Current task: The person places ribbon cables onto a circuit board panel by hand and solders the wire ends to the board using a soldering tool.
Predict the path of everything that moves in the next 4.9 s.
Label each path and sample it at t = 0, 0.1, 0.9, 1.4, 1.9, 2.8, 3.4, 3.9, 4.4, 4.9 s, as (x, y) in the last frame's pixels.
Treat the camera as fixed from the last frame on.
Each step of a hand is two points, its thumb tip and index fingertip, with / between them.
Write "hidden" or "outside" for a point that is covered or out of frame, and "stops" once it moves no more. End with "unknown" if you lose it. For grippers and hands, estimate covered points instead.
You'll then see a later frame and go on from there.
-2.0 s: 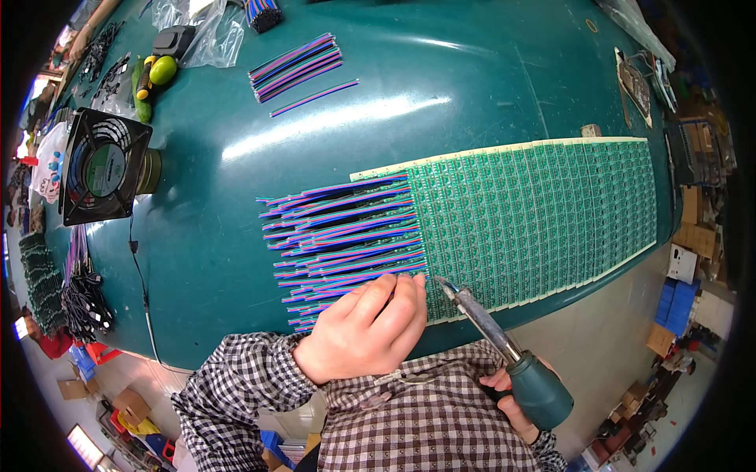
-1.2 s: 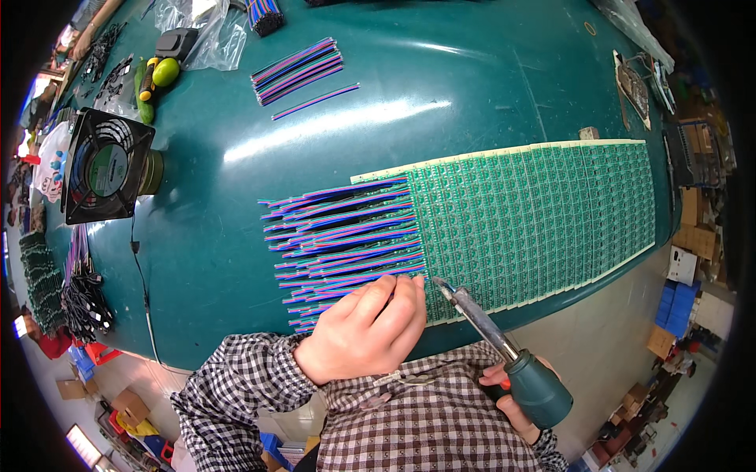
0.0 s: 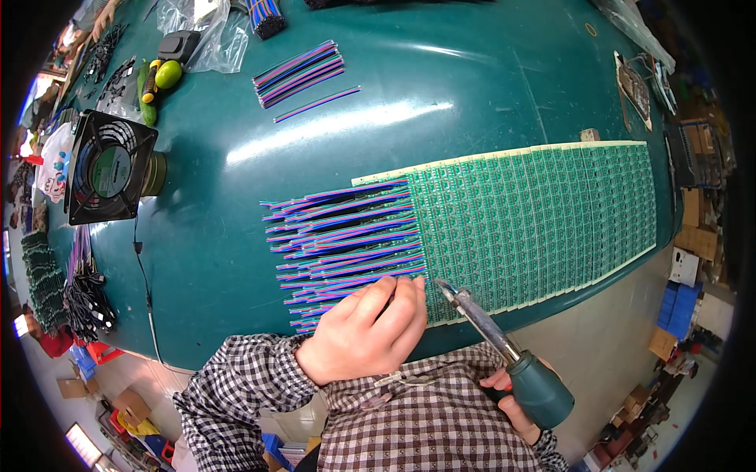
green soldering gun: (523, 368) (527, 368) (613, 284) (602, 279) (590, 310) (585, 317) (581, 325) (553, 357) (526, 375) (517, 371)
multicolored ribbon cable: (317, 104) (317, 104) (317, 104) (340, 129) (378, 309) (376, 309) (356, 294) stops
left hand: (401, 301)/(417, 284) (401, 302)/(417, 285) (352, 291)/(376, 266) (346, 126)/(336, 118) (411, 314)/(421, 296) (408, 309)/(410, 291) (400, 319)/(418, 293) (406, 312)/(424, 291) stops
right hand: (480, 404)/(500, 375) (485, 404)/(500, 377) (612, 317)/(584, 278) (605, 300)/(578, 275) (589, 338)/(558, 300) (582, 349)/(554, 307) (575, 357)/(548, 315) (536, 394)/(519, 354) (492, 403)/(499, 383) (479, 406)/(499, 377)

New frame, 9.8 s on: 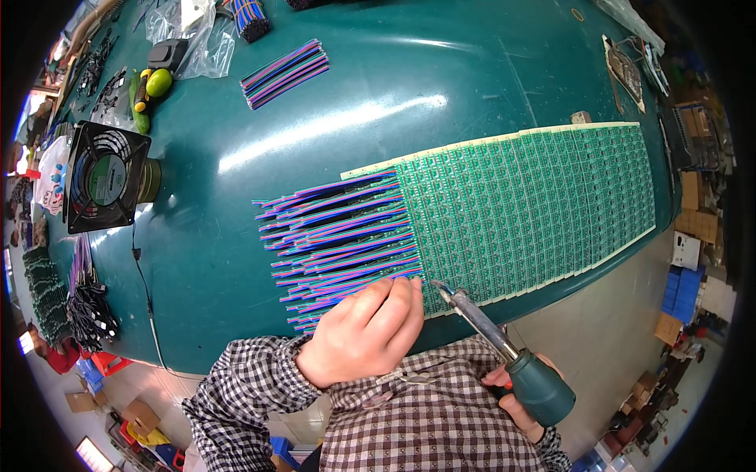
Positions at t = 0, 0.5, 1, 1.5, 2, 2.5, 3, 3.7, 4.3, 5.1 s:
green soldering gun: (522, 367) (517, 366) (523, 367) (594, 306) (596, 287) (589, 284) (592, 298) (555, 354) (528, 366) (526, 367)
multicolored ribbon cable: hidden hidden hidden hidden hidden (301, 104) (309, 176) (357, 297) (357, 299) hidden
left hand: (402, 304)/(412, 285) (403, 306)/(413, 286) (403, 306)/(412, 288) (398, 314)/(418, 290) (301, 97)/(292, 86) (296, 112)/(287, 105) (343, 181)/(345, 164) (400, 313)/(420, 287) (402, 313)/(418, 292) unknown
right hand: (488, 400)/(494, 373) (483, 400)/(491, 376) (486, 399)/(495, 380) (584, 345)/(554, 309) (593, 307)/(570, 274) (587, 307)/(563, 275) (584, 332)/(560, 291) (539, 390)/(523, 351) (494, 398)/(499, 378) (491, 398)/(497, 375)

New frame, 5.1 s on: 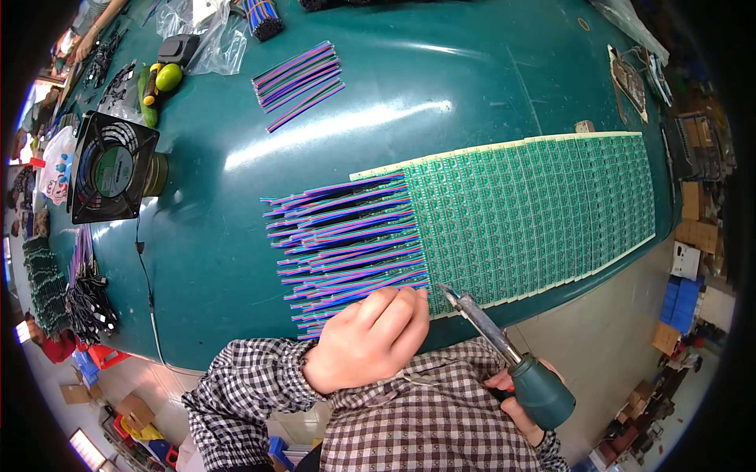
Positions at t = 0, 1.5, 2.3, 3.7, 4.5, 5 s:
right hand: (490, 401)/(496, 378) (487, 405)/(494, 382) (485, 411)/(509, 369) (487, 403)/(495, 381) stops

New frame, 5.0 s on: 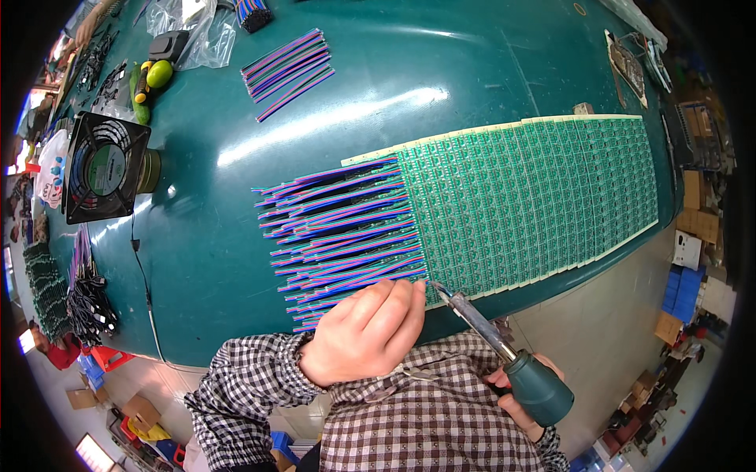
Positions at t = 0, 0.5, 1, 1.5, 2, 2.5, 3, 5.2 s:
green soldering gun: (520, 367) (521, 366) (519, 367) (550, 346) (603, 281) (602, 289) (594, 319) (527, 368)
multicolored ribbon cable: (295, 96) (295, 96) (295, 96) (295, 96) (298, 98) (306, 111) (362, 299) (361, 296)
left hand: (400, 303)/(420, 286) (401, 303)/(420, 285) (401, 303)/(420, 286) (401, 301)/(420, 283) (302, 120)/(303, 104) (307, 106)/(300, 101) (407, 317)/(419, 295) (404, 314)/(422, 294)
right hand: (485, 401)/(497, 368) (485, 401)/(497, 369) (485, 402)/(494, 375) (524, 388)/(515, 349) (602, 311)/(573, 272) (599, 319)/(570, 280) (586, 352)/(555, 306) (491, 400)/(500, 373)

